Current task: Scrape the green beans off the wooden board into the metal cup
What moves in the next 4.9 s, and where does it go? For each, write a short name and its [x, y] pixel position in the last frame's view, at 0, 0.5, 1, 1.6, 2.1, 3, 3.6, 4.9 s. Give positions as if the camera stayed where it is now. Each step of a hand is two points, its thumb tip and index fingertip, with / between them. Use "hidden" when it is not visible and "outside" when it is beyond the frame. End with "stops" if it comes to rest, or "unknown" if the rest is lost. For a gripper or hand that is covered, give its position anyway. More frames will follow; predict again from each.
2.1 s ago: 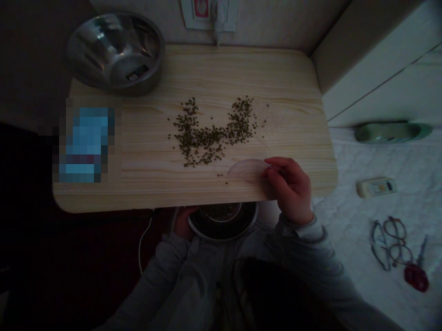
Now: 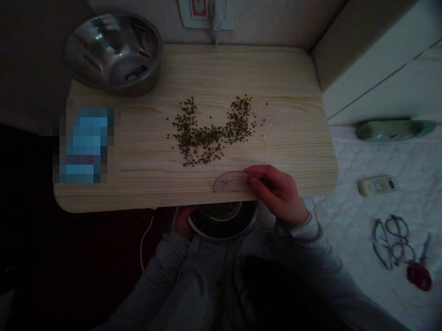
clear plastic protractor: [232, 183] [234, 182] [242, 171] [245, 181] [242, 173] [241, 176] [234, 177] [225, 187]
right hand: [254, 183]/[245, 172] [255, 182]/[247, 173] [265, 174]/[260, 164] [265, 177]/[256, 170] [264, 173]/[257, 164] [264, 175]/[256, 166] [255, 180]/[248, 169] [247, 203]/[237, 195]

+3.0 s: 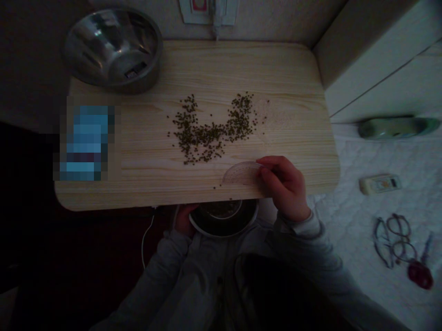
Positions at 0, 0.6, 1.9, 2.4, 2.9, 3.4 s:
clear plastic protractor: [242, 174] [235, 175] [226, 186] [227, 175] [256, 158] [244, 153]
right hand: [265, 173]/[257, 164] [256, 178]/[249, 167] [248, 201]/[238, 194] [241, 190]/[235, 185] [267, 175]/[263, 169] [254, 168]/[247, 164]

